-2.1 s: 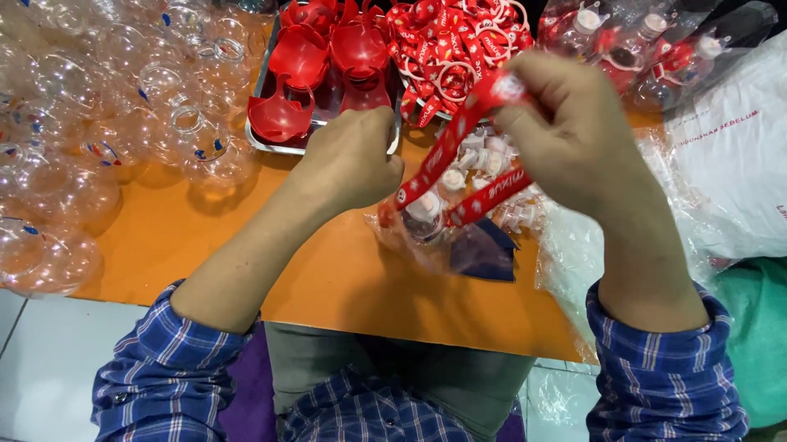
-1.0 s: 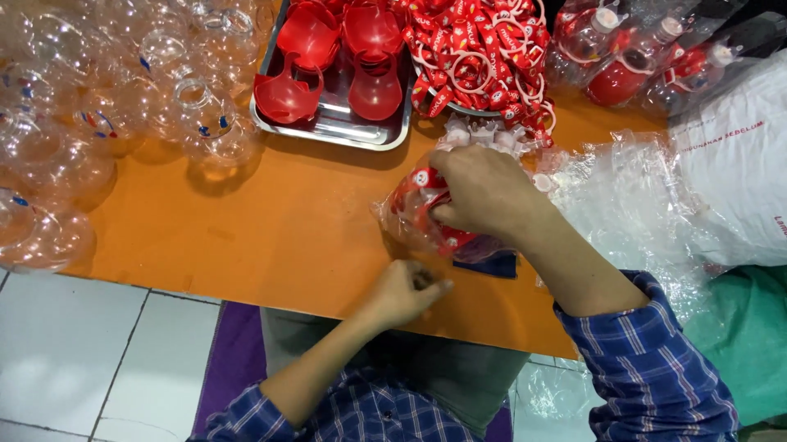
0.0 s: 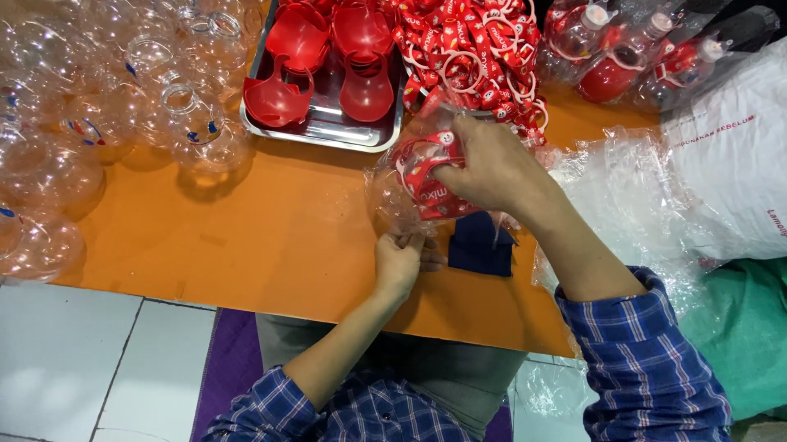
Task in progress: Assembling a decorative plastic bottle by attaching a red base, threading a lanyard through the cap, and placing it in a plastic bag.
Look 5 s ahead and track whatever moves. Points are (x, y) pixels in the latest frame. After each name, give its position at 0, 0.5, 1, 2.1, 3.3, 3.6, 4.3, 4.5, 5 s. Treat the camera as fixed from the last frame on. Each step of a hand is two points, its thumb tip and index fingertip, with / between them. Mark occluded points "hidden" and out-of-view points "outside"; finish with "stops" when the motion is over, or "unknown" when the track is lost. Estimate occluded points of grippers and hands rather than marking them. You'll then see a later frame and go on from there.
clear bottle with white cap in a plastic bag: (416, 187) (424, 195) (448, 199) (433, 196) stops
red printed lanyard: (433, 176) (430, 183) (441, 161) (498, 115) (520, 54) (524, 43) (519, 50) (515, 56) (501, 53)
left hand: (423, 232)/(425, 232) (421, 227)/(426, 247) (439, 180)/(448, 202) (412, 128)/(416, 129) outside/(485, 14) (496, 24)/(483, 31) (518, 3)/(512, 11) (488, 83)/(480, 79) (456, 124)/(442, 104)
right hand: (435, 173)/(452, 150) (433, 188)/(444, 160) (443, 185)/(439, 158) (517, 65)/(523, 80) (566, 23)/(558, 38) outside/(583, 1) (544, 1)/(548, 8) outside outside

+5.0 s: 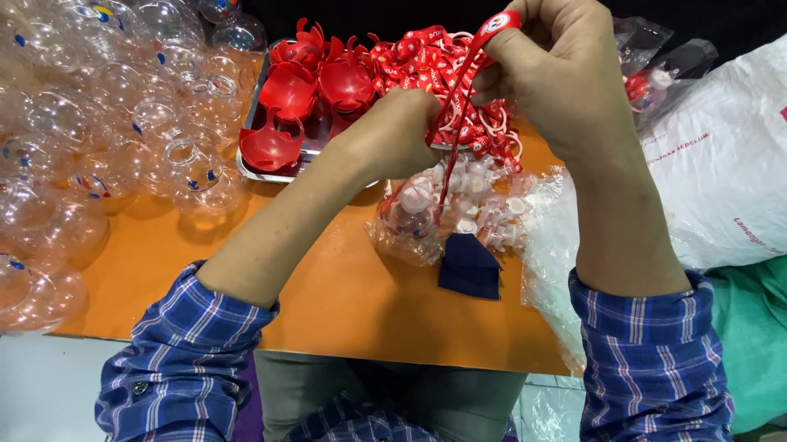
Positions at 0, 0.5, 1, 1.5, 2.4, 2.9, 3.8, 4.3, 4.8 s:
red printed lanyard: (459, 98) (455, 98) (455, 125) (433, 161) (420, 153) (427, 148) (429, 167) (418, 158) (421, 154)
left hand: (430, 158)/(415, 142) (449, 165)/(425, 154) (404, 156)/(406, 164) (403, 152)/(417, 147) (402, 148)/(422, 137) (413, 144)/(421, 134) (410, 147)/(419, 153) (412, 145)/(420, 147) (412, 145)/(420, 141)
right hand: (489, 34)/(491, 44) (487, 52)/(488, 53) (491, 119)/(485, 82) (457, 191)/(456, 177) (418, 178)/(417, 146) (432, 182)/(442, 156) (422, 197)/(444, 166) (419, 213)/(423, 201) (424, 214)/(417, 188)

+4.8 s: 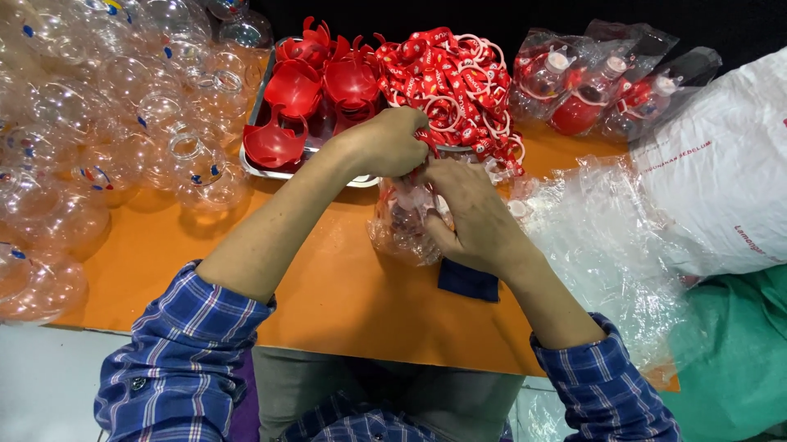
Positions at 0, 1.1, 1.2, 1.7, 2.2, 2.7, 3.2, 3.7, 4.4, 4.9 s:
red printed lanyard: (425, 153) (425, 165) (424, 165) (423, 179) (420, 184) (418, 191) (416, 186) (415, 186) (409, 182) (409, 185)
left hand: (416, 143)/(424, 140) (410, 150)/(423, 149) (407, 153)/(419, 145) (411, 191)/(415, 158) (403, 178)/(406, 170) (403, 205)/(411, 169) (406, 170)/(405, 162) (398, 173)/(397, 165) (391, 178)/(387, 170) (402, 181)/(402, 176)
right hand: (427, 213)/(420, 187) (429, 184)/(428, 169) (427, 180)/(425, 173) (428, 177)/(426, 172) (430, 181)/(429, 175) (432, 179)/(430, 178) (433, 183)/(432, 180) (434, 186)/(430, 183) (439, 189)/(435, 189) (438, 191)/(427, 188)

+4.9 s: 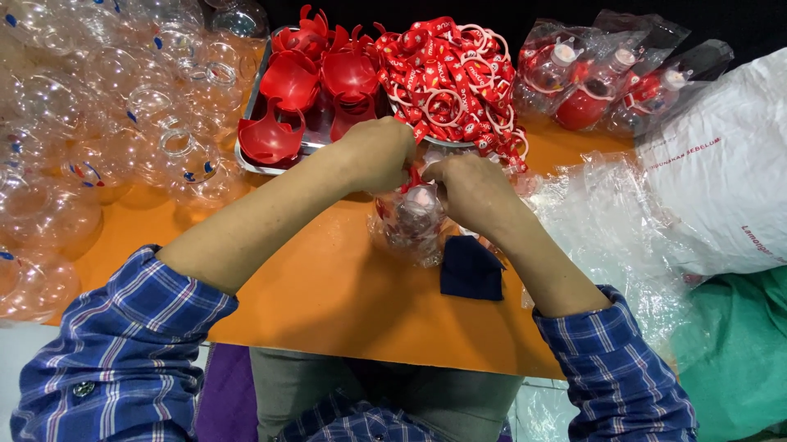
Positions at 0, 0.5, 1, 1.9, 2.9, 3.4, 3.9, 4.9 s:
red printed lanyard: (409, 182) (413, 171) (412, 172) (417, 168) (421, 169) (414, 174) (407, 186) (407, 186)
left hand: (402, 178)/(403, 172) (405, 176)/(415, 171) (400, 172)/(415, 174) (406, 166)/(417, 164) (413, 168)/(411, 162) (409, 170)/(398, 172) (403, 166)/(415, 165) (394, 154)/(419, 161)
right hand: (440, 188)/(428, 185) (441, 176)/(424, 169) (423, 190)/(417, 180) (426, 188)/(422, 181) (435, 169)/(429, 156) (427, 171)/(425, 162) (434, 181)/(432, 174) (451, 200)/(444, 199)

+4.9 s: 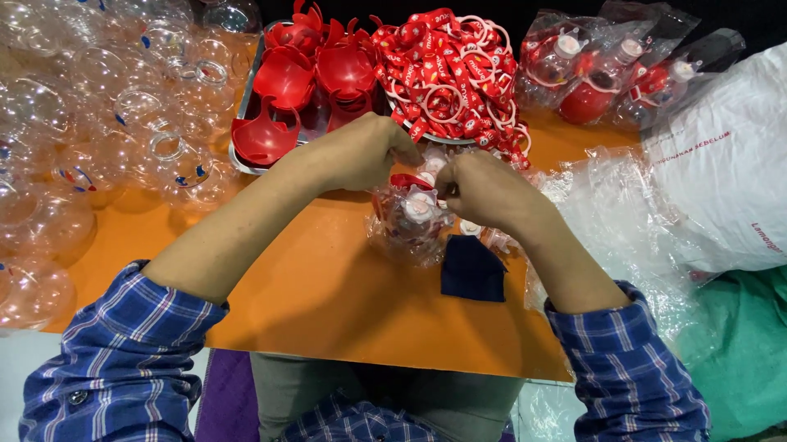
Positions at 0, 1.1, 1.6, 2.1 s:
left hand: (390, 157)/(416, 164) (378, 178)/(384, 169) (383, 176)/(387, 165) (393, 174)/(386, 179)
right hand: (449, 203)/(443, 202) (452, 228)/(477, 212) (460, 224)/(464, 218) (471, 202)/(477, 214)

